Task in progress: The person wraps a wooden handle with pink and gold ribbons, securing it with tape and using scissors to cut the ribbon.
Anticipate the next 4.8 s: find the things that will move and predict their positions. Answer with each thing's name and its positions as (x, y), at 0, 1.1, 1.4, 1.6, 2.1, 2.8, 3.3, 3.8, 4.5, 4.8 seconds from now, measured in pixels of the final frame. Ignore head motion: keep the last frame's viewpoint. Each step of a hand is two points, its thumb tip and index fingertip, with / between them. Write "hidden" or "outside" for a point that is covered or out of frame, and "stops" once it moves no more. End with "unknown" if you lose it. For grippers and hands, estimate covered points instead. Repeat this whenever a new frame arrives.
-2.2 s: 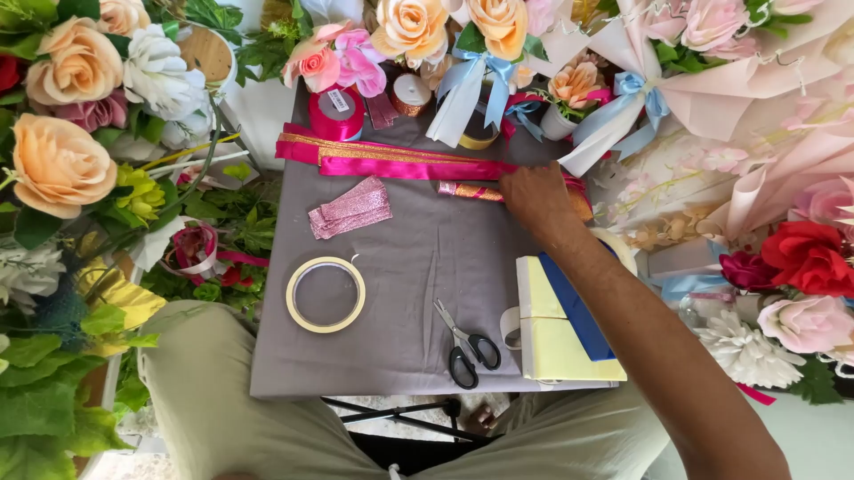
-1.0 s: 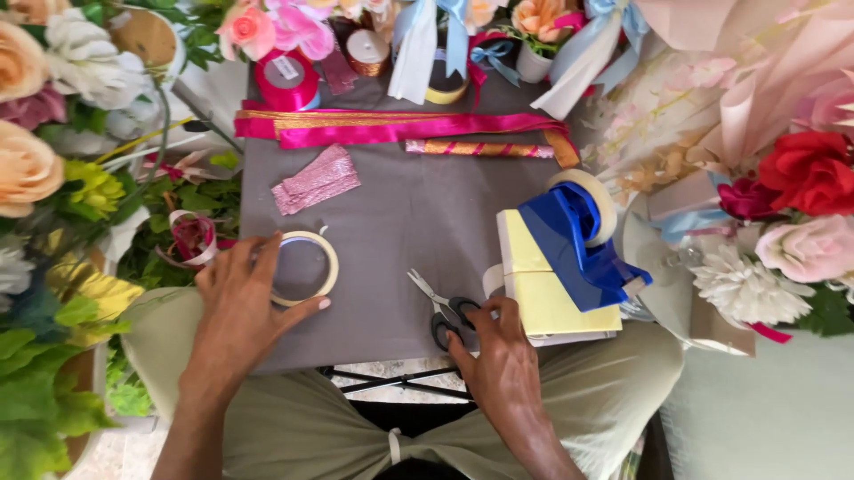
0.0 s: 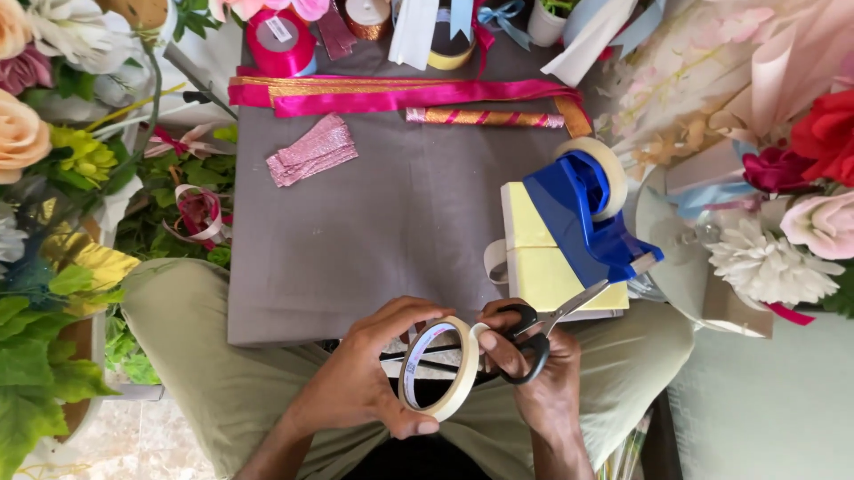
cream masking tape roll: (439, 369) (491, 395) (511, 392) (508, 397) (528, 387) (560, 380) stops
black-handled scissors: (540, 328) (580, 357) (612, 356) (631, 363) (650, 333) (641, 304) (639, 300) (635, 298) (653, 343) (657, 340)
left hand: (431, 427)/(451, 322) (491, 414)/(505, 361) (518, 395)/(524, 367) (522, 397)/(516, 377) (553, 379)/(547, 370) (595, 316)/(598, 337) (595, 314)/(602, 334) (593, 309)/(596, 337) (589, 309)/(605, 323) (591, 310)/(606, 327)
right hand: (485, 342)/(490, 327) (528, 355)/(534, 352) (564, 349)/(570, 350) (577, 352)/(584, 350) (604, 330)/(609, 327) (601, 312)/(600, 312) (601, 310)/(599, 311) (597, 309)/(599, 311) (639, 372)/(655, 383) (656, 364)/(694, 382)

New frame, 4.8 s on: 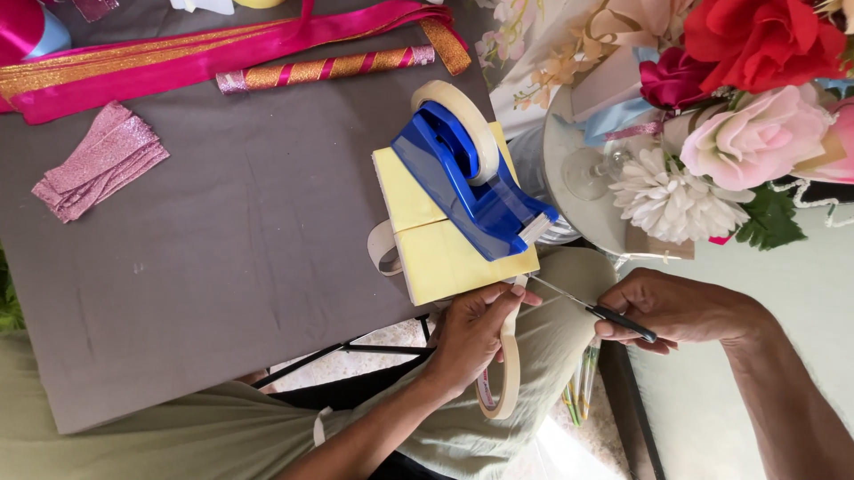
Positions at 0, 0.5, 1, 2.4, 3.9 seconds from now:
black-handled scissors: (595, 311) (583, 311) (580, 310) (558, 310) (583, 315)
right hand: (599, 333)/(639, 345) (586, 331)/(623, 345) (580, 331)/(619, 347) (534, 310)/(528, 294) (581, 335)/(631, 342)

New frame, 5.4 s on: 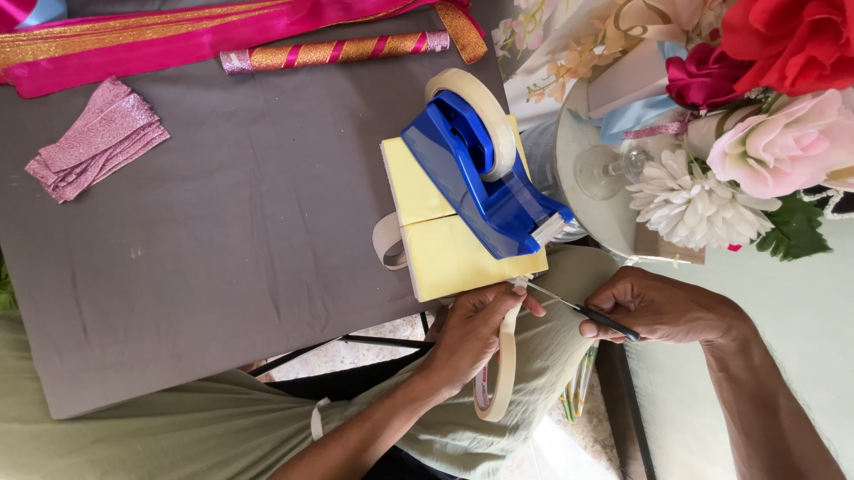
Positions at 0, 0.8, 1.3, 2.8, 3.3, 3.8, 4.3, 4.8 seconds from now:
cream masking tape roll: (495, 379) (494, 379) (497, 379) (494, 380) (484, 387) (481, 388) (489, 412) (492, 416)
black-handled scissors: (587, 312) (582, 319) (550, 301) (578, 320) (580, 322) (587, 331) (552, 321) (567, 313)
left hand: (518, 293)/(537, 321) (512, 295)/(531, 317) (515, 295)/(536, 305) (513, 294)/(533, 320) (509, 312)/(532, 329) (508, 312)/(533, 326) (524, 345)/(544, 359) (508, 450)/(528, 375)
right hand: (579, 330)/(627, 345) (558, 345)/(546, 311) (530, 316)/(520, 296) (572, 339)/(619, 354) (584, 345)/(615, 360) (571, 357)/(580, 348) (543, 347)/(544, 336) (549, 330)/(560, 326)

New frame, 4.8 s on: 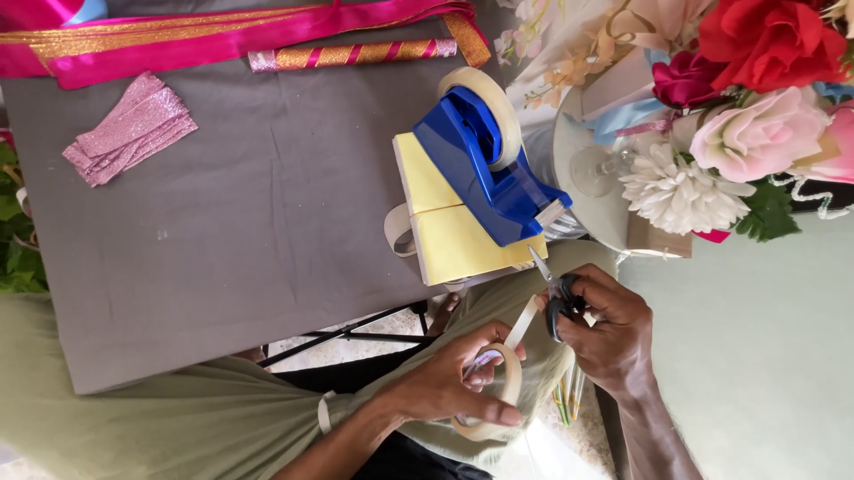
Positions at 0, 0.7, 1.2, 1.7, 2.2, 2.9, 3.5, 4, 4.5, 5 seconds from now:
cream masking tape roll: (487, 392) (470, 380) (456, 375) (458, 370) stops
black-handled scissors: (555, 295) (546, 285) (523, 277) (580, 307) (535, 305) (533, 302) (522, 296) (586, 313) (569, 310) (559, 304)
left hand: (503, 419)/(520, 355) (513, 333)/(509, 374) (500, 299)/(507, 333) (497, 296)/(498, 333) (496, 288)/(502, 325) (498, 295)/(508, 325) (497, 289)/(512, 322) stops
right hand: (539, 311)/(549, 307) (528, 302)/(537, 302) (520, 286)/(528, 294) (543, 322)/(545, 303) (508, 318)/(507, 278) (507, 318)/(506, 284) (505, 312)/(501, 283) (577, 354)/(583, 341) (564, 329)/(611, 339) (559, 320)/(601, 331)

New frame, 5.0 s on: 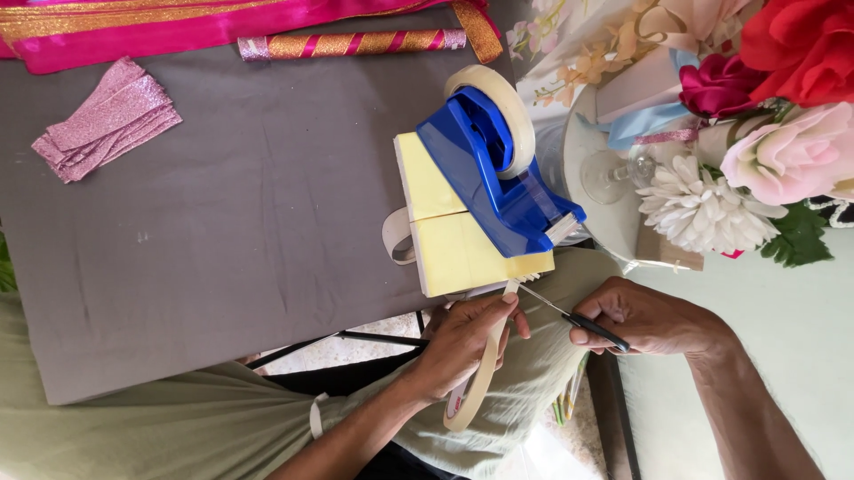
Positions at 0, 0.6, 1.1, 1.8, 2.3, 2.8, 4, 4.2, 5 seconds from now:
black-handled scissors: (574, 320) (573, 320) (601, 313) (536, 303) (582, 335) (569, 325) (567, 320) (569, 326) (537, 309)
left hand: (511, 298)/(525, 340) (512, 306)/(521, 345) (506, 301)/(515, 343) (503, 301)/(516, 338) (503, 295)/(513, 340) (505, 298)/(515, 341) (506, 300)/(516, 342) (503, 311)/(509, 351) (502, 289)/(512, 324)
right hand: (573, 339)/(616, 351) (569, 341)/(606, 357) (601, 346)/(575, 341) (525, 338)/(508, 294) (597, 366)/(598, 375) (566, 344)/(607, 356) (566, 338)/(602, 355) (579, 355)/(589, 366) (518, 339)/(519, 324)

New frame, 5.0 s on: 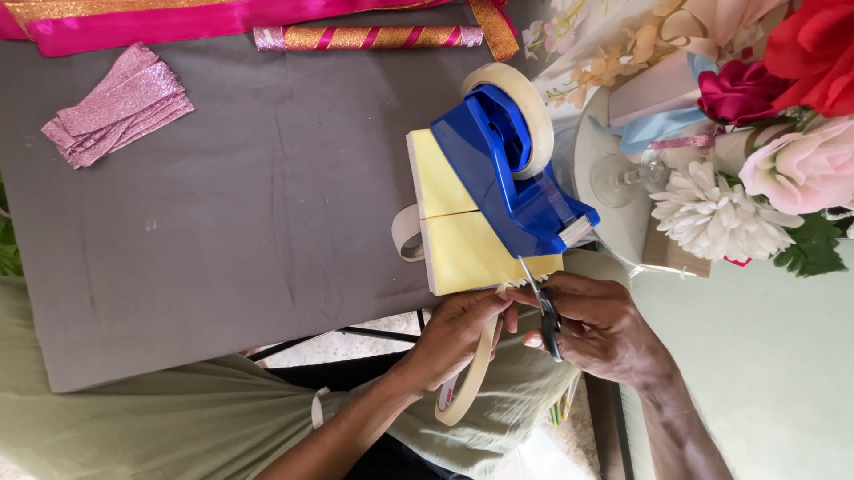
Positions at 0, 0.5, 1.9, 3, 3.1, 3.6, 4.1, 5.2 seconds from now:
black-handled scissors: (544, 309) (552, 310) (565, 324) (561, 312) (555, 306) (548, 303) (563, 332) (563, 322)
right hand: (525, 340)/(525, 324) (530, 337)/(527, 321) (563, 349)/(598, 357) (540, 349)/(521, 305) (543, 329)/(518, 296) (531, 326)/(510, 297) (571, 367)/(587, 373) (560, 342)/(602, 353)

